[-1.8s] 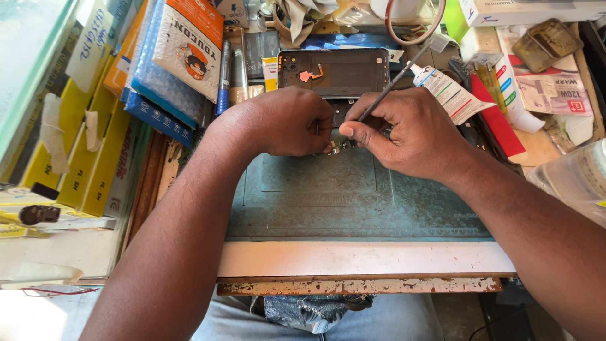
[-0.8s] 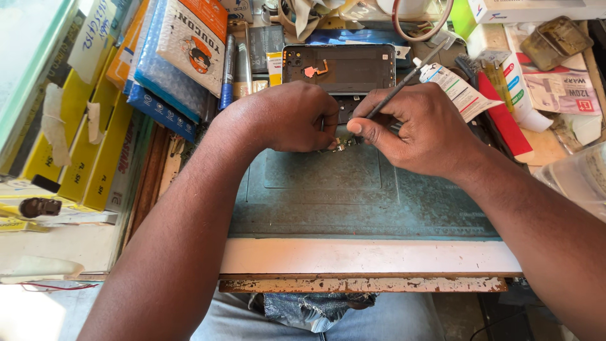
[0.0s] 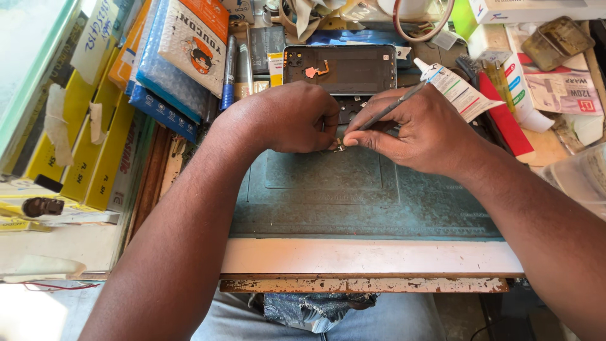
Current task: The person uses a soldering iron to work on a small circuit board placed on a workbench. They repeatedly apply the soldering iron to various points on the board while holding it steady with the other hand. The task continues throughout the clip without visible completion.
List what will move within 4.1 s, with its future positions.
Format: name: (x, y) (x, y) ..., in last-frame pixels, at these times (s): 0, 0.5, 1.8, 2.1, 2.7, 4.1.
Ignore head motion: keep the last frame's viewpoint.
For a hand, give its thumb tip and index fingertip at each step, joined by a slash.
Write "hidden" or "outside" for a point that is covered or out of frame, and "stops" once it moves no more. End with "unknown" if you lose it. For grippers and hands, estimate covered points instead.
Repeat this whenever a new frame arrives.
thin dark metal hand tool: (389, 109) (381, 104) (382, 91) (378, 92) (382, 78) (376, 93)
left hand: (322, 140)/(320, 138) (330, 143)/(323, 138) (325, 159)/(324, 140) stops
right hand: (352, 143)/(351, 136) (351, 141)/(352, 133) (350, 140)/(352, 131) (349, 140)/(352, 132) (353, 125)/(353, 124) (349, 141)/(349, 133)

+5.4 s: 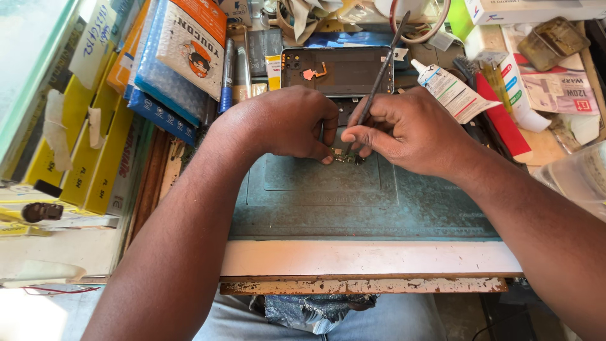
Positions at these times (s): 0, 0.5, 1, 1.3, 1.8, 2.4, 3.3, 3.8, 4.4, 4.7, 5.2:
thin dark metal hand tool: (377, 84) (377, 90) (370, 104) (360, 119) (360, 108) (376, 82) stops
right hand: (349, 134)/(351, 130) (348, 139)/(351, 134) (345, 151)/(347, 140) (344, 151)/(348, 144) (341, 152)/(347, 141) (348, 131)/(351, 131) stops

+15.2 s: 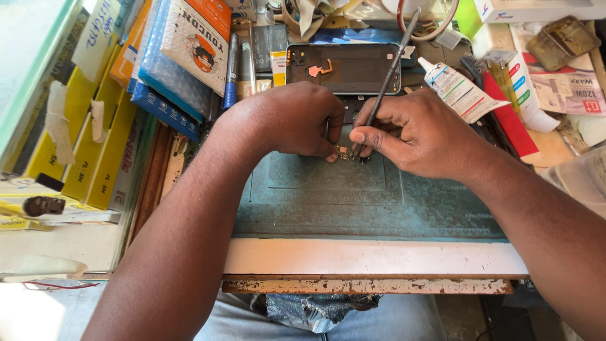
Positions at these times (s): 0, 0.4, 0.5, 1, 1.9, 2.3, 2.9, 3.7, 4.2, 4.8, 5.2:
thin dark metal hand tool: (386, 82) (387, 81) (388, 84) (389, 82) (389, 83) (387, 86) (387, 85) (387, 91) (387, 89) (390, 95) (390, 99)

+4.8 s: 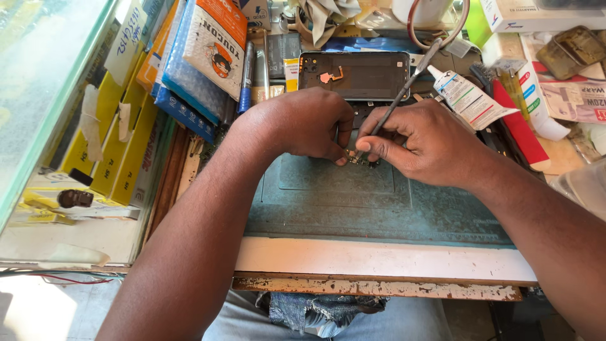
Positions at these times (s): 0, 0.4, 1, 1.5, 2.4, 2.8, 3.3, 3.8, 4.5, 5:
thin dark metal hand tool: (398, 99) (398, 104) (420, 78) (421, 85) (403, 80) (401, 81) (406, 81) (409, 83) (413, 82) (412, 90)
left hand: (337, 164)/(335, 146) (334, 163)/(333, 147) (329, 153)/(332, 146) (333, 158)/(333, 146) (332, 155)/(338, 143) (333, 157)/(337, 144) (333, 157)/(336, 144) (334, 156)/(336, 143) (334, 156)/(336, 144) (342, 158)/(344, 144)
right hand: (363, 145)/(360, 142) (362, 150)/(361, 143) (374, 126)/(377, 125) (366, 133)/(371, 131) (365, 133)/(374, 131) (364, 134)/(375, 130) (363, 133)/(370, 129) (363, 136)/(370, 130) (365, 130)/(373, 126) (363, 135)/(369, 131)

